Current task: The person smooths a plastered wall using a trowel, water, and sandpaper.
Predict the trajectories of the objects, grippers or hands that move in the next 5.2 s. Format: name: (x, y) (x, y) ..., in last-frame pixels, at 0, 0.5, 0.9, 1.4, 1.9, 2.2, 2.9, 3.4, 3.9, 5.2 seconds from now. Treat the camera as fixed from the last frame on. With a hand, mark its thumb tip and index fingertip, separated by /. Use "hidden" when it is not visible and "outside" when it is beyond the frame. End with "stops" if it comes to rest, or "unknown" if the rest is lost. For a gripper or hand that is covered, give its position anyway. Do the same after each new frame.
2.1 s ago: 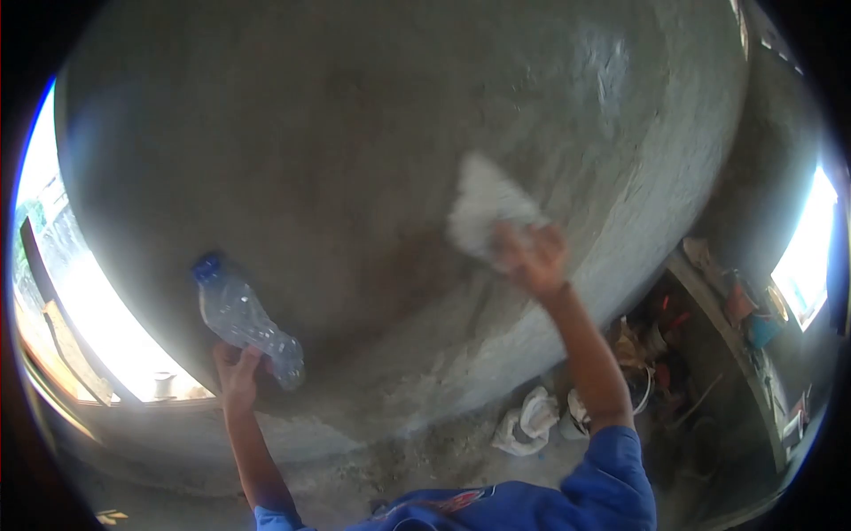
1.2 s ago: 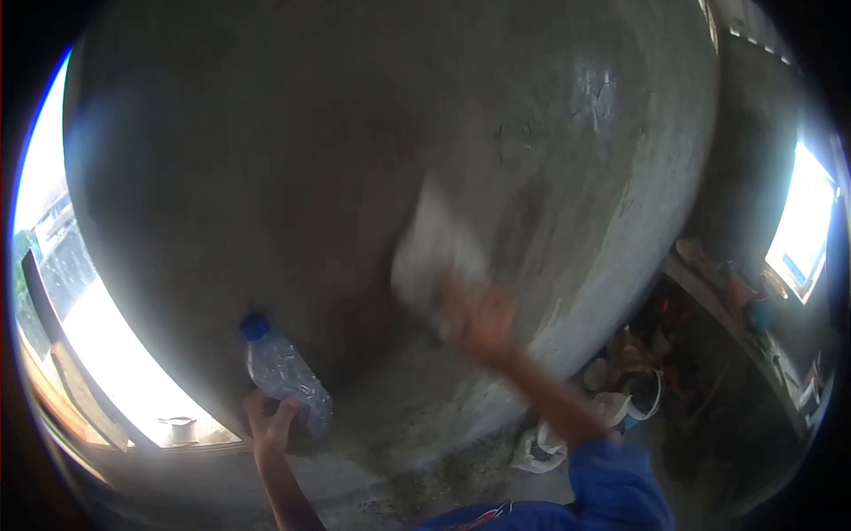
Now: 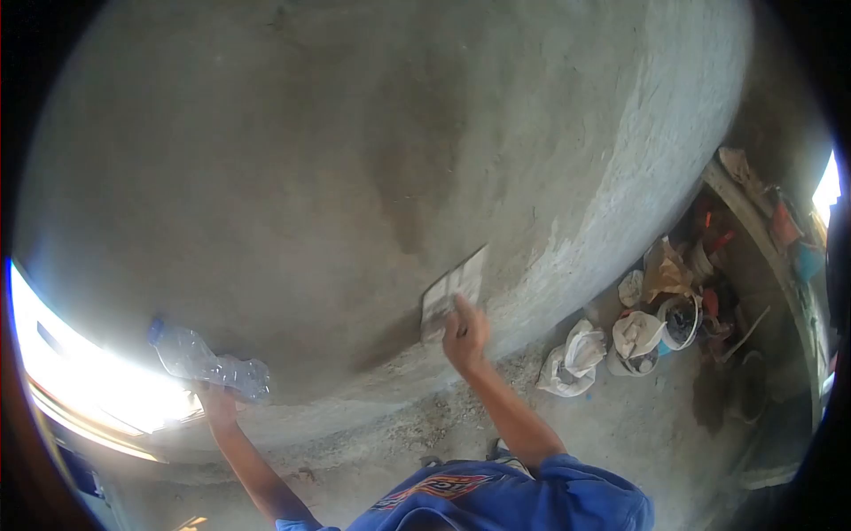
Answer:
clear plastic bottle: (209, 362) (199, 366) (206, 364) (209, 361) (210, 364) (217, 353) (506, 397) (707, 362) (788, 306) (811, 271)
blue bottle cap: (156, 331) (146, 333) (144, 329) (148, 328) (150, 334) (162, 316) (492, 362) (715, 329) (792, 289) (823, 269)
rectangular plastering trowel: (453, 292) (395, 296) (512, 213) (576, 142) (613, 128) (463, 345) (620, 460) (724, 437) (773, 402) (809, 293)
left hand: (215, 372)/(204, 355) (205, 370)/(197, 356) (211, 374)/(200, 355) (214, 370)/(208, 357) (214, 367)/(198, 356) (223, 361)/(212, 352) (514, 413)/(511, 398) (703, 377)/(711, 350) (792, 316)/(791, 303) (815, 278)/(814, 272)
right hand: (473, 287)/(478, 272) (397, 313)/(399, 297) (539, 207)/(537, 199) (618, 153)/(599, 150) (637, 131)/(622, 134) (466, 362)/(481, 347) (621, 455)/(638, 461) (715, 438)/(725, 439) (770, 406)/(774, 404) (823, 272)/(824, 267)

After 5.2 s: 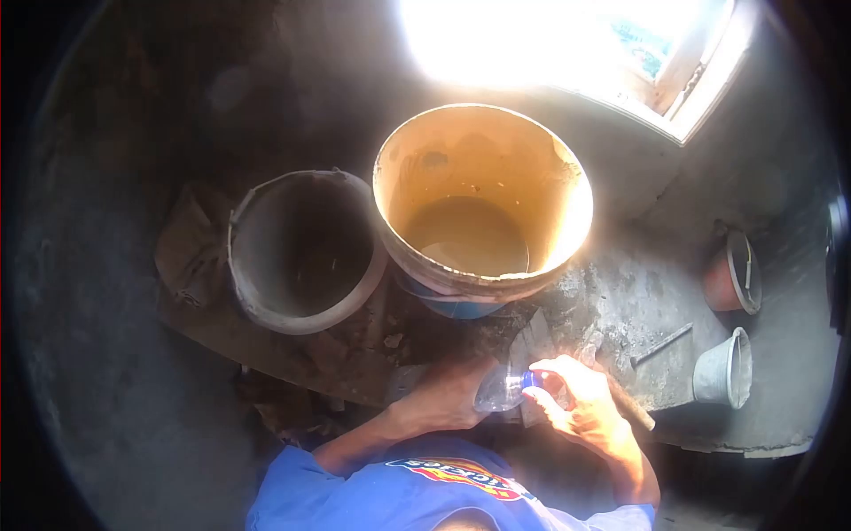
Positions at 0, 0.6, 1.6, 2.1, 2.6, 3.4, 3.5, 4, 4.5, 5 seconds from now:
clear plastic bottle: (468, 390) (475, 354) (476, 396) (444, 359) (441, 327) (440, 373) (437, 371) (427, 353) (413, 220) (484, 198)
blue bottle cap: (531, 381) (534, 343) (528, 367) (514, 351) (618, 313) (575, 320) (572, 319) (570, 320) (577, 320) (582, 346)
left hand: (498, 399)/(494, 372) (502, 364)/(495, 330) (485, 434)/(515, 397) (484, 385)/(469, 329) (470, 342)/(447, 294) (489, 353)/(468, 342) (487, 349)/(465, 339) (497, 355)/(457, 350) (478, 212)/(450, 132) (512, 213)/(506, 191)
right hand: (528, 395)/(536, 369) (526, 359)/(528, 330) (538, 381)/(526, 383) (514, 392)/(493, 368) (607, 331)/(612, 293) (566, 312)/(570, 300) (562, 312)/(567, 299) (560, 314)/(564, 302) (569, 314)/(573, 303) (575, 343)/(579, 334)

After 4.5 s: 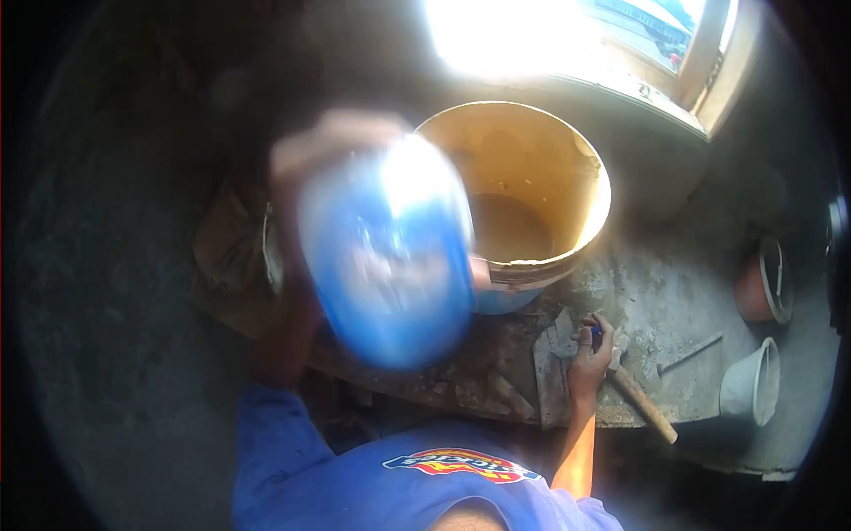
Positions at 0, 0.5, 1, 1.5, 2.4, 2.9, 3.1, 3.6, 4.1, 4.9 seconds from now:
clear plastic bottle: (383, 232) (501, 205) (486, 239) (481, 245) (485, 250) stops
blue bottle cap: (596, 335) (601, 362) (608, 354) (609, 340) (606, 338) stops
left hand: (459, 223)/(409, 146) (528, 221)/(525, 199) (525, 243)/(514, 214) (521, 241)/(504, 216) (525, 240)/(506, 218) (523, 242)/(503, 218) (526, 240)/(506, 216) (525, 241)/(503, 218) (527, 240)/(507, 214) (523, 242)/(502, 219)
right hand: (588, 327)/(593, 316) (594, 358)/(599, 348) (599, 351)/(606, 339) (600, 338)/(606, 328) (597, 336)/(603, 325) stops

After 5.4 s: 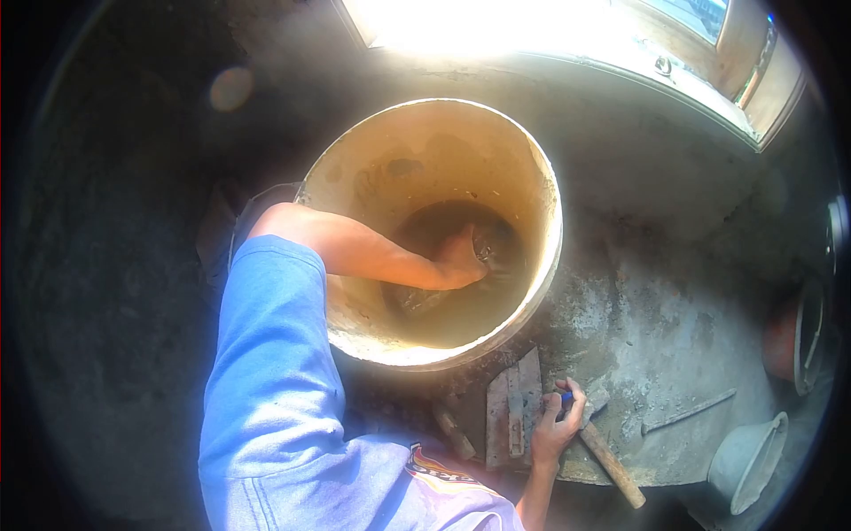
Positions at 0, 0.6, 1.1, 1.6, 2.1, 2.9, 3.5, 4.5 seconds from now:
blue bottle cap: (566, 397) (565, 396) (565, 397) (565, 396) (566, 396) (564, 397) (573, 404) (562, 443)
left hand: (492, 267)/(474, 231) (496, 267)/(476, 230) (500, 268)/(475, 230) (499, 267)/(474, 232) (498, 267)/(476, 229) (505, 257)/(487, 225) (495, 233)/(481, 200) (500, 257)/(498, 238)
right hand: (555, 396)/(566, 383) (554, 395)/(565, 383) (554, 395)/(564, 383) (553, 396)/(564, 383) (556, 396)/(567, 381) (555, 395)/(567, 380) (561, 400)/(574, 387) (550, 442)/(563, 429)

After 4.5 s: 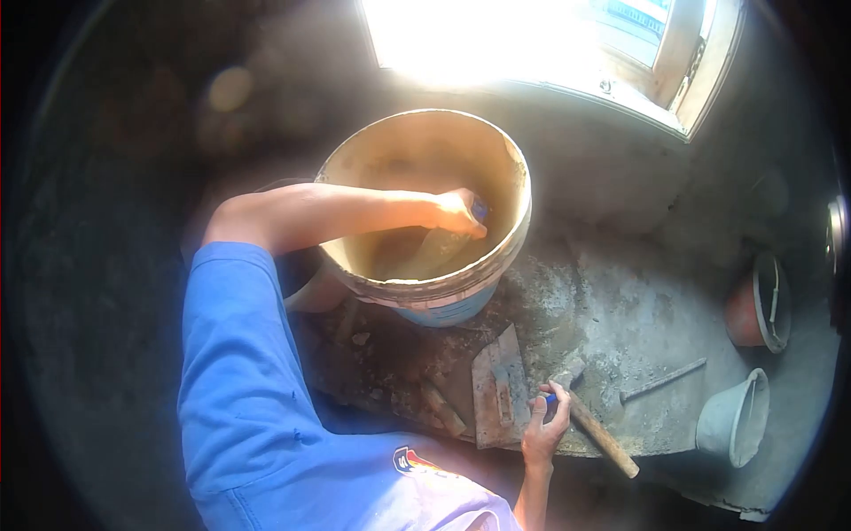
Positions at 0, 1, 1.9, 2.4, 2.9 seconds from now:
clear plastic bottle: (443, 247) (436, 255) (436, 150) (336, 145) (217, 332)
blue bottle cap: (551, 398) (565, 358) (563, 374) (580, 368) (467, 381)
left hand: (480, 236)/(477, 224) (483, 243)/(473, 240) (467, 79)/(467, 94) (328, 14)/(349, 23) (209, 284)/(220, 287)
right hand: (540, 397)/(549, 386) (556, 354)/(566, 345) (549, 371)/(563, 355) (568, 376)/(584, 349) (455, 401)/(483, 354)

